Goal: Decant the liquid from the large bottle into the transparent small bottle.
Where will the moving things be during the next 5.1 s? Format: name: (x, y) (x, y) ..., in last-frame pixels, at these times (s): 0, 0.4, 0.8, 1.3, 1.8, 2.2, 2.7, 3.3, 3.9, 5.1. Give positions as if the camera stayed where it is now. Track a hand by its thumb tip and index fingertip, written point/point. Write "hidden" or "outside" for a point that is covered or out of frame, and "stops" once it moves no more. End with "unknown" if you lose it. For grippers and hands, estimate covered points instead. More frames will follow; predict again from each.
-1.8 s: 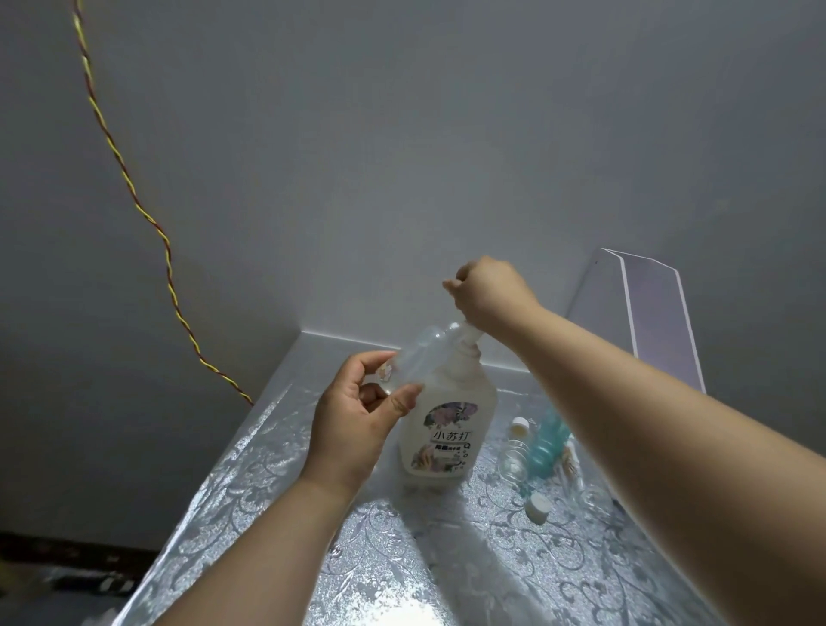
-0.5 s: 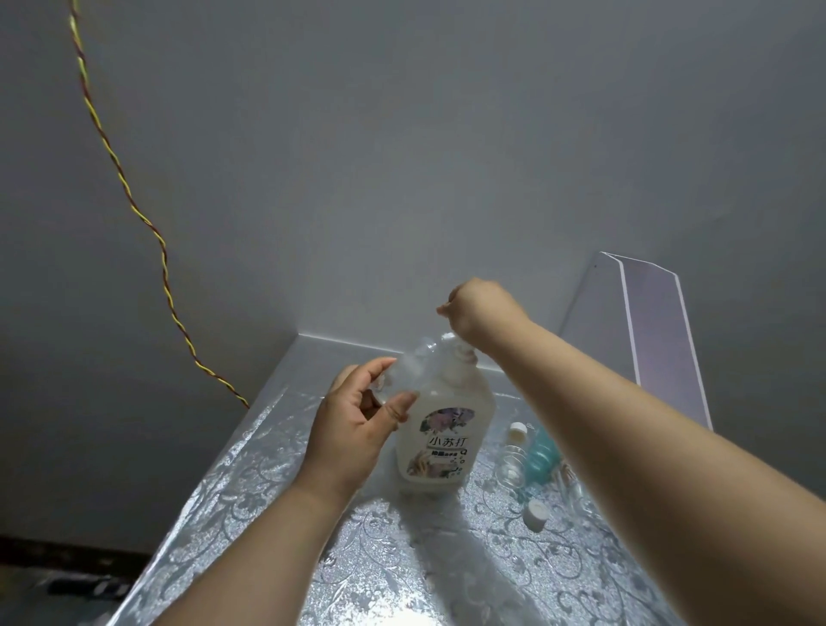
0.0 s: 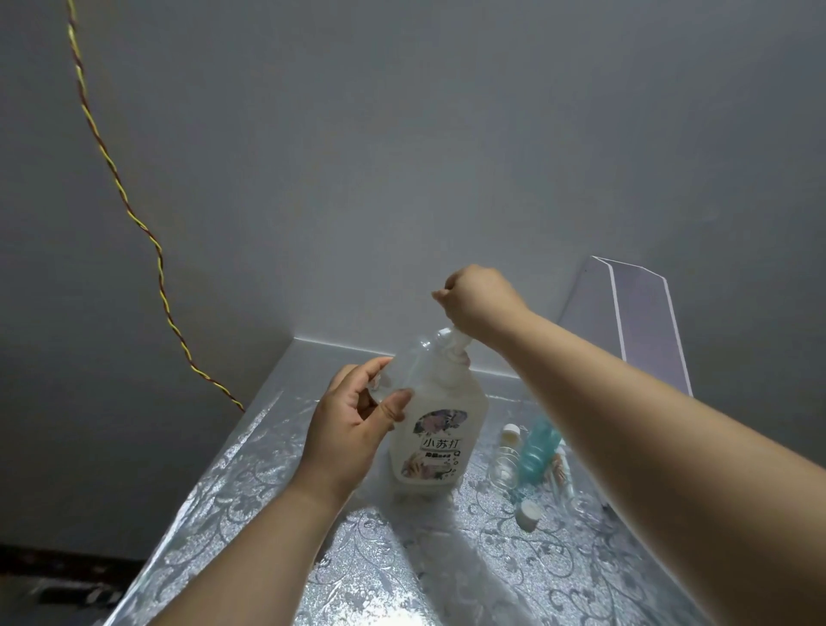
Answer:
small clear screw-cap bottle: (405, 364) (404, 365) (403, 372) (403, 365) (405, 366) (399, 361) (389, 359) (463, 402) (493, 456) (496, 485)
small white screw cap: (528, 515) (528, 515) (528, 515) (528, 515) (528, 515) (528, 515) (528, 515) (539, 528) (549, 434) (556, 471)
left hand: (407, 390)/(400, 356) (407, 390)/(398, 355) (406, 395)/(395, 360) (408, 393)/(399, 357) (405, 398)/(397, 363) (407, 384)/(399, 363) (406, 388)/(389, 364) (498, 465)/(460, 403) (504, 514)/(493, 469) (513, 534)/(496, 486)
right hand: (441, 289)/(457, 310) (443, 298)/(453, 310) (442, 310)/(451, 321) (449, 299)/(450, 309) (446, 295)/(457, 320) (452, 286)/(456, 312) (496, 310)/(515, 320) (526, 505)/(538, 507) (542, 439)/(524, 409) (530, 466)/(533, 446)

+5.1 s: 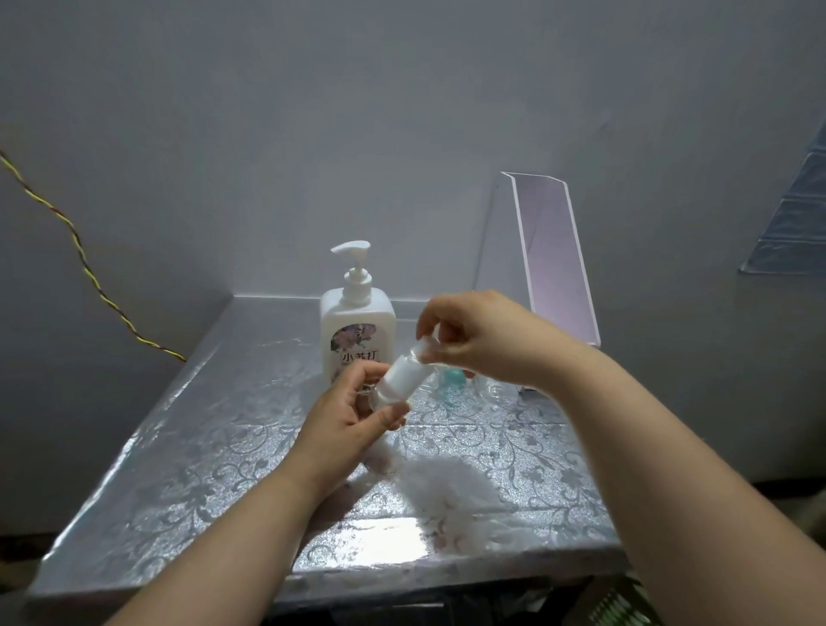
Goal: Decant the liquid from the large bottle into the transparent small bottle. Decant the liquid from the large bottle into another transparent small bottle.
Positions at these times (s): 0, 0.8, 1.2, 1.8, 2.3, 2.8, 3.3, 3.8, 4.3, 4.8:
small clear screw-cap bottle: (401, 379) (461, 369) (564, 374) (558, 380) (517, 371) (506, 371) stops
small white screw cap: (426, 348) (473, 336) (558, 339) (553, 350) (518, 332) stops
small clear pump bottle: (487, 388) (487, 388) (487, 388) (485, 401) (428, 352) (429, 354) (375, 352) (345, 355) (373, 352) (381, 355)
small white pump head with tube: hidden hidden (494, 344) (502, 357) (480, 323) (465, 311) (424, 285) (372, 280) (399, 281) (411, 283)
left hand: (409, 410)/(399, 378) (459, 402)/(445, 370) (519, 403)/(499, 353) (502, 379)/(500, 362) (449, 337)/(440, 332) (423, 356)/(429, 346) (371, 321)/(402, 344) (341, 355)/(342, 360) (377, 358)/(376, 356) (388, 362)/(387, 357)
right hand: (411, 351)/(420, 338) (457, 315)/(474, 329) (546, 326)/(561, 327) (539, 341)/(553, 342) (507, 328)/(520, 324) (470, 277)/(463, 305) (390, 293)/(419, 295) (351, 287)/(368, 261) (374, 304)/(400, 263) (381, 306)/(411, 265)

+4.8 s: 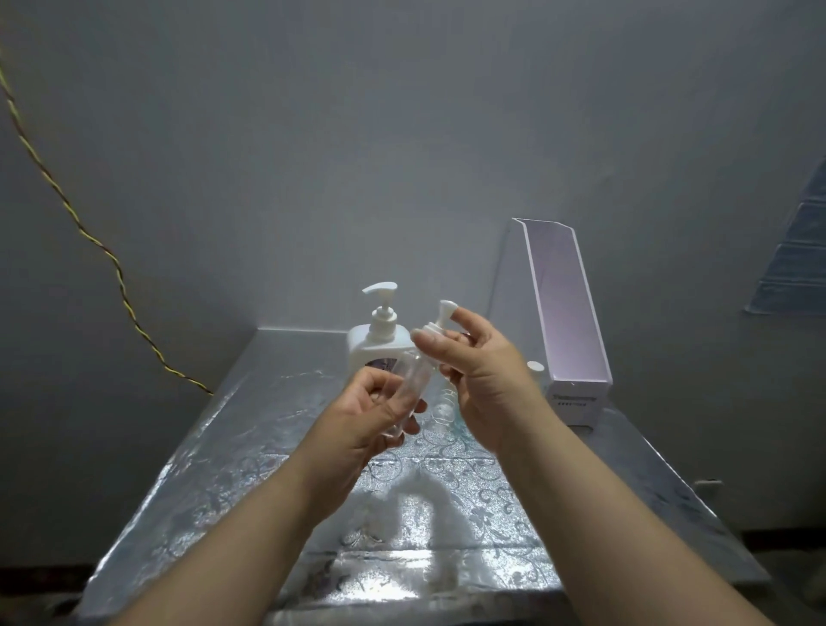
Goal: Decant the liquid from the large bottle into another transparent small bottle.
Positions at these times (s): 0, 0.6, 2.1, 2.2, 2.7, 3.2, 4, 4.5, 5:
small clear pump bottle: (408, 388) (418, 390) (406, 386) (402, 379) (380, 358) (336, 335) (340, 316) (339, 327) (331, 320)
small white pump head with tube: (440, 323) (492, 316) (499, 311) (493, 327) (465, 432) (478, 440) stops
left hand: (419, 396)/(415, 390) (419, 389)/(417, 404) (420, 394)/(410, 394) (415, 384)/(411, 390) (383, 371)/(390, 360) (349, 356)/(344, 337) (355, 331)/(338, 297) (343, 354)/(326, 307) (334, 344)/(318, 318)
right hand: (414, 343)/(436, 306) (475, 322)/(493, 305) (485, 323)/(517, 301) (476, 342)/(500, 324) (475, 432)/(462, 423) (452, 343)/(440, 342) (371, 265)/(362, 273) (373, 283)/(360, 292) (367, 282)/(359, 287)

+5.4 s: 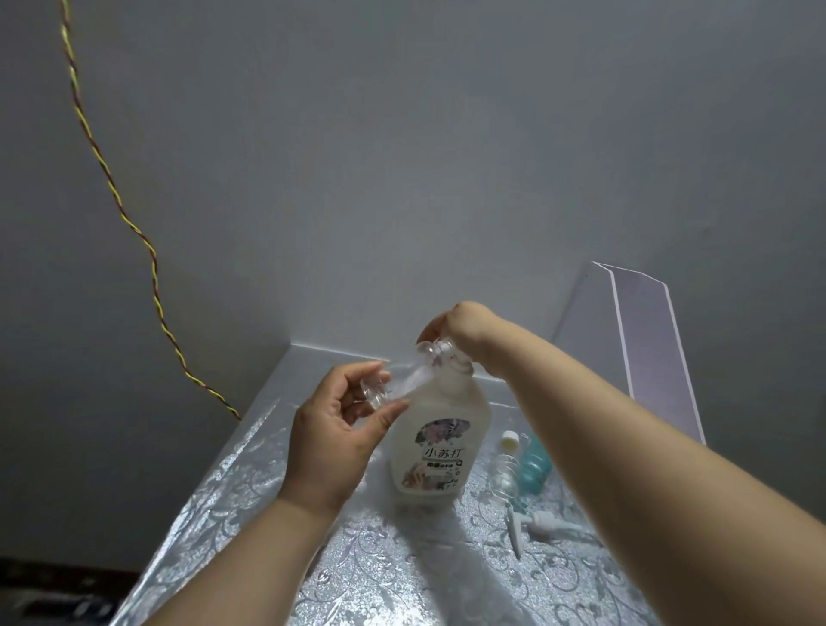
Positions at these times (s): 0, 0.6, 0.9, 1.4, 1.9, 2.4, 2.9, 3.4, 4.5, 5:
right hand: (441, 338)/(424, 341) (450, 329)/(419, 336) (443, 334)/(429, 335) (440, 344)/(422, 341) (437, 329)/(421, 333) (423, 341)/(424, 343) (430, 337)/(427, 340) (430, 330)/(425, 331) (425, 345)/(422, 344) (438, 335)/(421, 341)

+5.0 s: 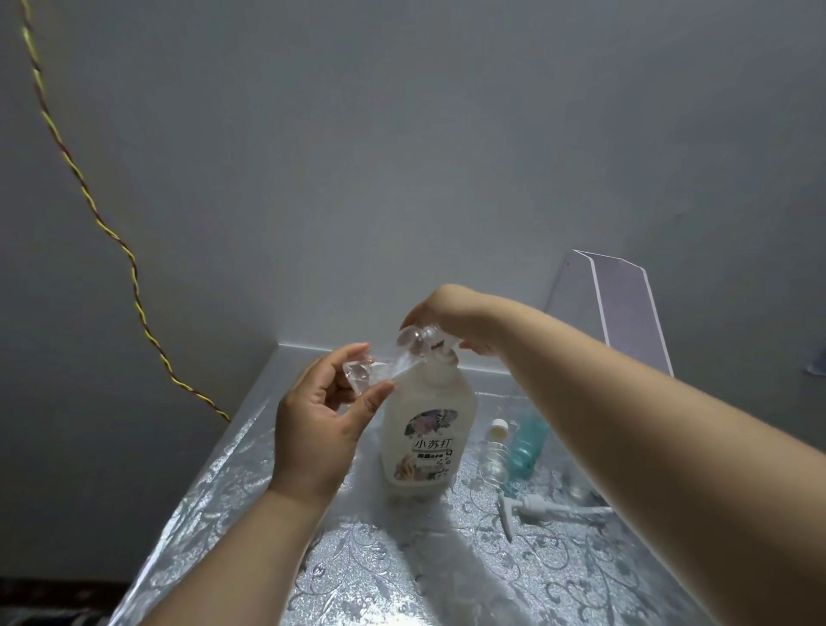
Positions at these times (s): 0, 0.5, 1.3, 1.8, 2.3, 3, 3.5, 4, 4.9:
right hand: (423, 328)/(407, 334) (426, 334)/(412, 338) (420, 329)/(408, 335) (413, 337)/(414, 339) (422, 336)/(410, 345) (421, 344)/(407, 352) (421, 333)/(411, 341) (420, 352)/(406, 354) (401, 326)/(407, 341)

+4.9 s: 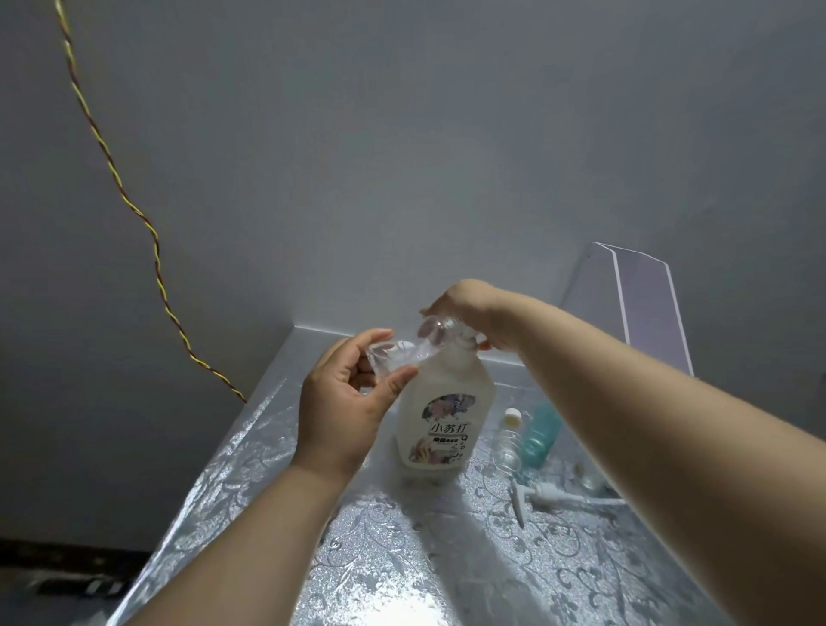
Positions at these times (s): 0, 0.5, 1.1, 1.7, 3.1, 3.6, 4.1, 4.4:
right hand: (421, 311)/(425, 327) (427, 318)/(427, 317) (431, 308)/(432, 318) (421, 298)/(427, 311) (425, 300)/(434, 309) (432, 316)/(434, 318) (436, 320)/(431, 318) (432, 302)/(436, 310)

